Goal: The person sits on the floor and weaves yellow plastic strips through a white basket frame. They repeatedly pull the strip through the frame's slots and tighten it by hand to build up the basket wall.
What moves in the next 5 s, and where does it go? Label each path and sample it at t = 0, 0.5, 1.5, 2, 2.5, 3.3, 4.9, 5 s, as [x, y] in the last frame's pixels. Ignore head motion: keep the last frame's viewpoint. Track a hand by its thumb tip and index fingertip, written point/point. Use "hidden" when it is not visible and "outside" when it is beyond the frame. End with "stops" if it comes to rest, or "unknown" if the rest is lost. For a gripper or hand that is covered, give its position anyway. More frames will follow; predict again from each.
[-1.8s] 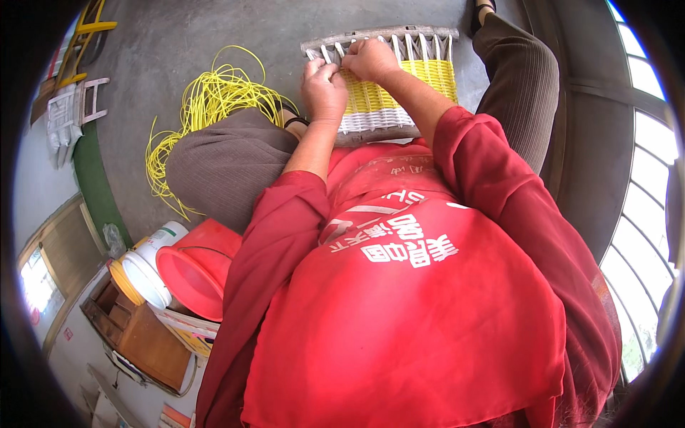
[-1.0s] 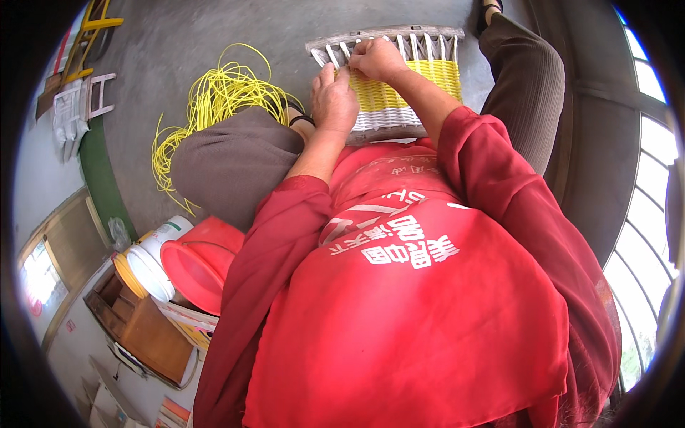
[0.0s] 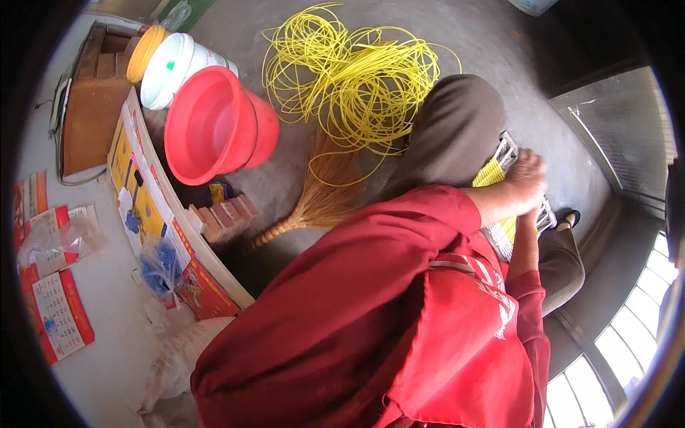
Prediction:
yellow plastic strip: hidden [342, 92] [596, 124] [502, 183] [622, 213] [532, 350] [533, 290] [536, 291]
yellow and white woven frame: [508, 198] [525, 221] stops
left hand: [533, 187]/[534, 176] [340, 88]/[322, 74] [572, 272]/[599, 210] [414, 147]/[420, 141] outside/[401, 3] [519, 66]/[520, 65] [503, 222]/[498, 220] [499, 223]/[494, 222]
right hand: [515, 179]/[517, 176] [488, 154]/[493, 141] [534, 205]/[508, 195] [614, 363]/[623, 349] [612, 338]/[615, 327] [581, 277]/[550, 236] [535, 320]/[542, 312] [534, 319]/[547, 310]

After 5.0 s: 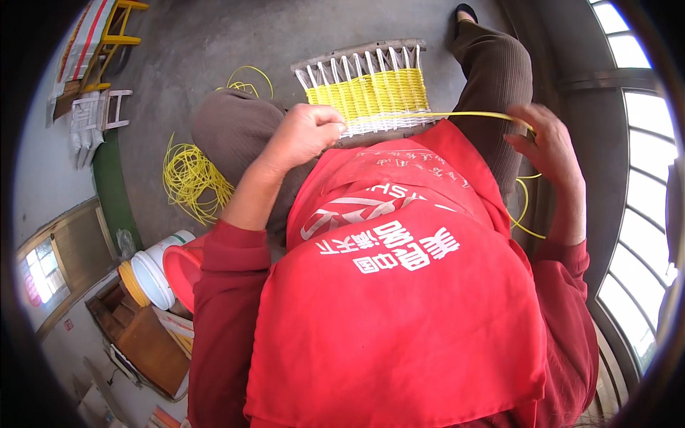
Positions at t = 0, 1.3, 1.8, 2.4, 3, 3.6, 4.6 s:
yellow plastic strip: [466, 113] [494, 129] [494, 129] [494, 128] [495, 129] [495, 129] [489, 121]
left hand: [341, 130]/[342, 132] [348, 85]/[349, 76] [351, 80]/[352, 79] [334, 86]/[333, 84] [329, 87]/[332, 88] [321, 78]/[322, 75] [319, 86]/[319, 81]
right hand: [513, 132]/[513, 108] [403, 124]/[402, 124] [402, 125]/[400, 126] [399, 125]/[400, 124] [399, 127]/[399, 124] [399, 126]/[399, 126] [391, 109]/[392, 108]

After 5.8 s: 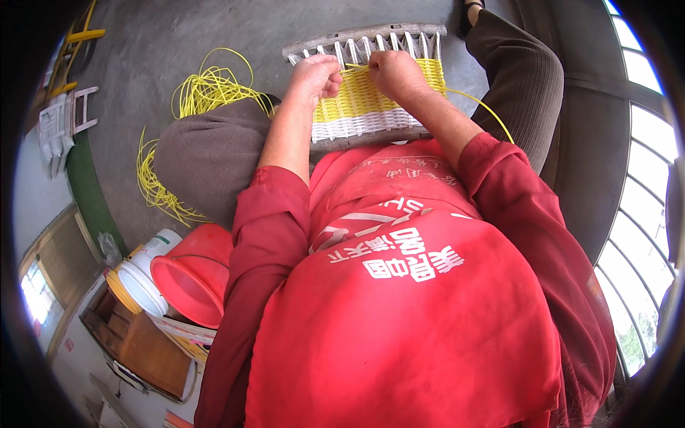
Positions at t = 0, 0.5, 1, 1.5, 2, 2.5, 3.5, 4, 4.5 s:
yellow plastic strip: [473, 98] [471, 105] [463, 102] [463, 103] [453, 106] [452, 100] [460, 99] stops
left hand: [338, 64]/[338, 62] [343, 66]/[342, 66] [338, 68]/[340, 59] [330, 68]/[330, 65] [301, 85]/[302, 83] [306, 81]/[306, 76] [324, 66]/[326, 64] [324, 71]/[323, 61] [312, 79]/[314, 77]
right hand: [374, 67]/[373, 68] [364, 73]/[366, 72] [360, 64]/[359, 64] [357, 63]/[354, 65] [355, 67]/[354, 67] [328, 78]/[322, 74] [339, 65]/[340, 63] [340, 68]/[336, 67] [343, 70]/[337, 63]

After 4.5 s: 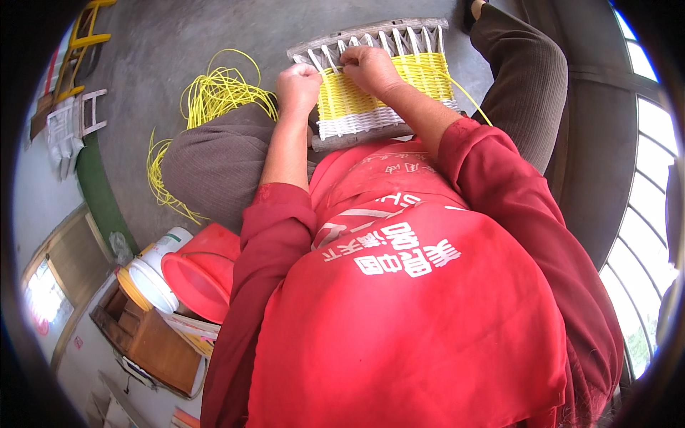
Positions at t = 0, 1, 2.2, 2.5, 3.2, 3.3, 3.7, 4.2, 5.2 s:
yellow plastic strip: [464, 92] [462, 95] [462, 99] [463, 93] [468, 87] [468, 85] [470, 84] [472, 97] [450, 76]
left hand: [317, 76]/[319, 75] [316, 77]/[316, 73] [320, 72]/[322, 63] [320, 79]/[324, 73] [328, 82]/[329, 66] [328, 83]/[329, 66] [328, 85]/[332, 71] [331, 84]/[327, 66] [347, 72]/[349, 56]
right hand: [347, 66]/[341, 60] [329, 73]/[327, 70] [334, 79]/[333, 76] [334, 74]/[335, 73] [358, 67]/[354, 62] [358, 67]/[355, 63] [362, 68]/[360, 67] [379, 85]/[383, 86] [392, 59]/[387, 62]

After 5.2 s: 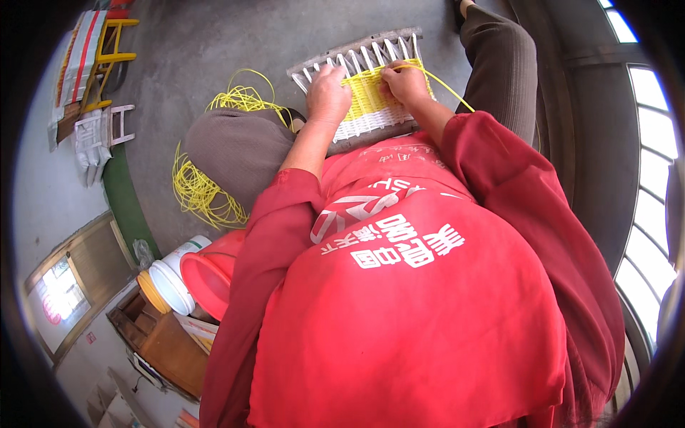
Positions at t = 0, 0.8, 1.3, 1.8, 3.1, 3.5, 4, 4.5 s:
yellow plastic strip: [437, 79] [350, 27] [323, 86] [331, 93] [358, 74] [333, 108] [375, 93] [391, 65]
left hand: [343, 86]/[343, 71] [356, 73]/[355, 74] [357, 73]/[356, 72] [359, 71]/[355, 71] [358, 75]/[355, 76] [358, 64]/[354, 64] [360, 74]/[363, 73] [361, 75]/[362, 74]

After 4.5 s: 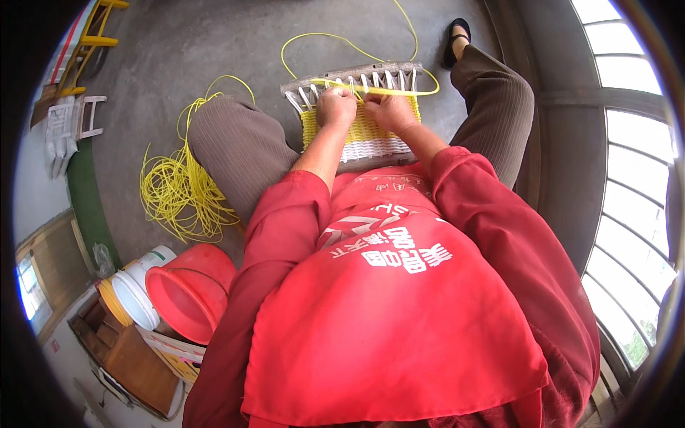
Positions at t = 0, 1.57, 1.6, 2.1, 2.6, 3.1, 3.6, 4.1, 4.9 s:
yellow plastic strip: [380, 91] [373, 28] [375, 25] [317, 49] [321, 48] [335, 29] [353, 13] [462, 103] [372, 32]
right hand: [364, 103]/[363, 102] [361, 98]/[360, 99] [362, 99]/[360, 101] [374, 109]/[369, 113] [380, 125]/[376, 134] [422, 106]/[430, 93] [361, 94]/[362, 93] [538, 139]/[538, 138] [364, 88]/[364, 88]

